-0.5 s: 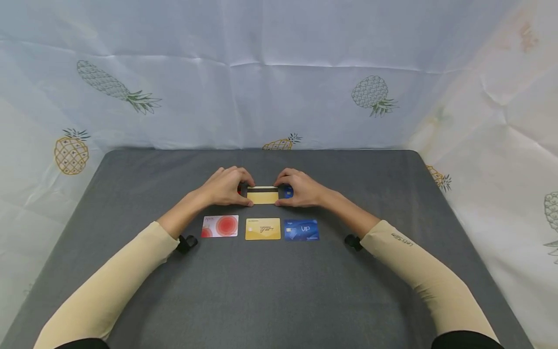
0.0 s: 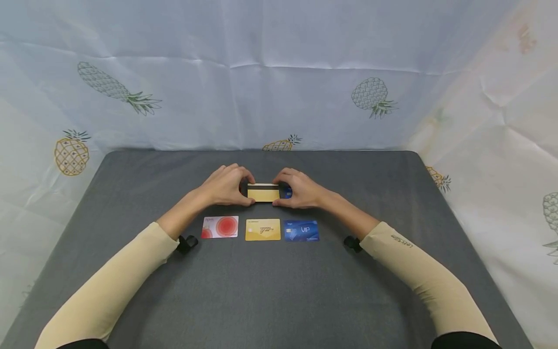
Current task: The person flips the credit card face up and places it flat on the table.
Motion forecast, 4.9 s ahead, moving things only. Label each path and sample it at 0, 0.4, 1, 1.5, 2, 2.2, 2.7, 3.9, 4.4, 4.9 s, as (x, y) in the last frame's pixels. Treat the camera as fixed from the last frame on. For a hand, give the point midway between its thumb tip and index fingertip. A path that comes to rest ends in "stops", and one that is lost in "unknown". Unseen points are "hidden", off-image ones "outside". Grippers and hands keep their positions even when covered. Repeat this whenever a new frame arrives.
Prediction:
yellow credit card: (263, 193) (265, 187) (265, 184) (265, 180) (265, 178) (264, 177) stops
left hand: (252, 194) (253, 188) (254, 183) (258, 178) (259, 176) (262, 175) (261, 176) (263, 178) stops
right hand: (272, 194) (269, 189) (272, 186) (271, 185) (271, 184) (270, 184) (274, 177) (265, 173) stops

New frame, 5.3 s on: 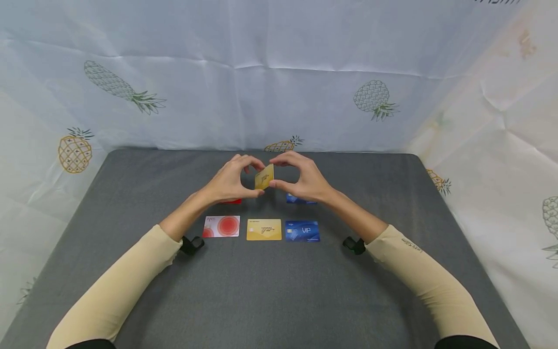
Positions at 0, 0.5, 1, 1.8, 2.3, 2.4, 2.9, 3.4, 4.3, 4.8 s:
yellow credit card: (264, 177) (265, 178) (265, 178) (264, 180) (263, 182) (264, 182) (264, 185) (265, 191) stops
left hand: (261, 181) (257, 183) (256, 183) (253, 183) (252, 186) (252, 186) (252, 188) (253, 194) stops
right hand: (270, 174) (271, 173) (271, 175) (276, 177) (275, 181) (275, 181) (275, 185) (275, 191) stops

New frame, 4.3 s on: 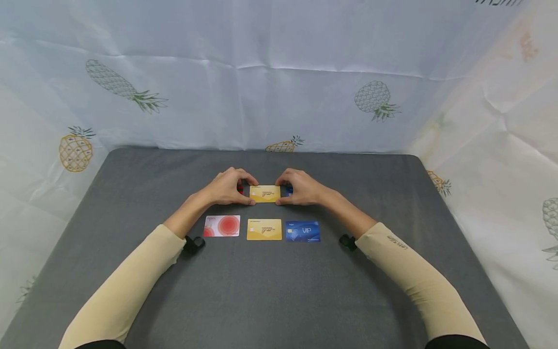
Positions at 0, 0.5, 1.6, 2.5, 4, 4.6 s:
dark red VIP card: (240, 189) (240, 189) (240, 189) (225, 195) (221, 190) (220, 184)
left hand: (255, 195) (255, 195) (215, 191) (212, 194) (205, 187) (206, 180)
right hand: (275, 195) (275, 195) (256, 191) (235, 196) (223, 189) (222, 185)

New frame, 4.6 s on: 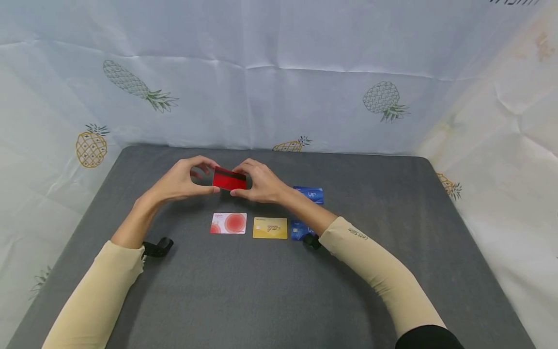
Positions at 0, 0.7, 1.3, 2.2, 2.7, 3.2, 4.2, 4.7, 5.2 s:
right hand: (230, 183) (228, 182) (233, 168) (224, 172) (225, 169) (226, 169) (227, 169) (231, 173) (234, 177)

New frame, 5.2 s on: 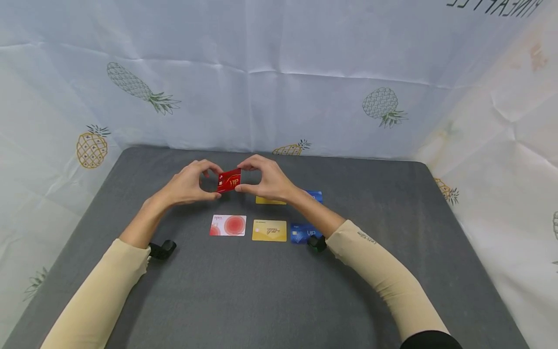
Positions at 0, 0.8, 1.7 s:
dark red VIP card: (229, 180) (232, 184) (231, 193)
right hand: (235, 179) (240, 184) (240, 194)

